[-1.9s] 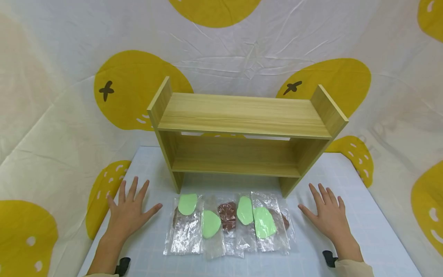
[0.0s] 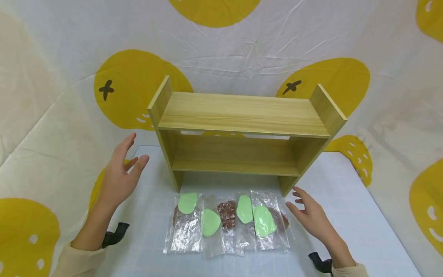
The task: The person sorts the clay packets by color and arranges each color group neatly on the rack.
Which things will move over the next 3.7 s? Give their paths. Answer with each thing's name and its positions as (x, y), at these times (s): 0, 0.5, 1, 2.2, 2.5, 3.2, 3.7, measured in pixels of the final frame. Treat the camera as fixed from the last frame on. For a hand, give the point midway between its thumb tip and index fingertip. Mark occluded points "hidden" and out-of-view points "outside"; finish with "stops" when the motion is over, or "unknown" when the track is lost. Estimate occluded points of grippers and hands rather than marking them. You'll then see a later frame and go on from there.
left hand: (138, 145) (142, 122) (155, 109) stops
right hand: (290, 196) (284, 202) (280, 211) (275, 214) stops

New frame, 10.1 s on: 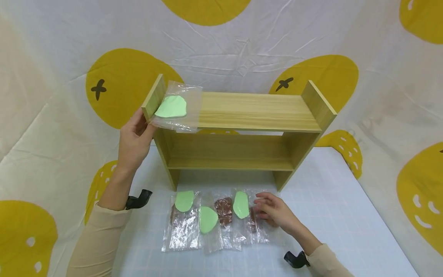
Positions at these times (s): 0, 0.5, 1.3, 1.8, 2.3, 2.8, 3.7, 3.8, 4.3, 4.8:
green clay packet: (242, 214) (242, 214) (240, 214) (238, 212) (238, 212) (240, 212) (242, 211) (243, 210) (246, 206) (256, 188)
right hand: (257, 202) (255, 203) (248, 201) (244, 201) (243, 200) (246, 201) (248, 200) (248, 199) (253, 191) (266, 172)

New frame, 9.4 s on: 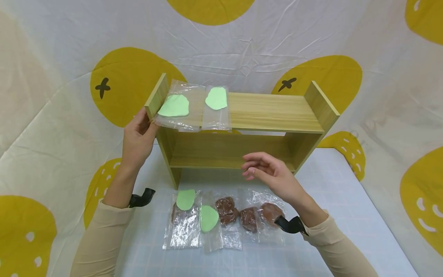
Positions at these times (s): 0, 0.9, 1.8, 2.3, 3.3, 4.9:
green clay packet: (210, 219) (210, 219) (210, 219) (209, 219) (208, 219) (233, 197)
right hand: (246, 167) (225, 192) (215, 195) (211, 198) (208, 199) (242, 174)

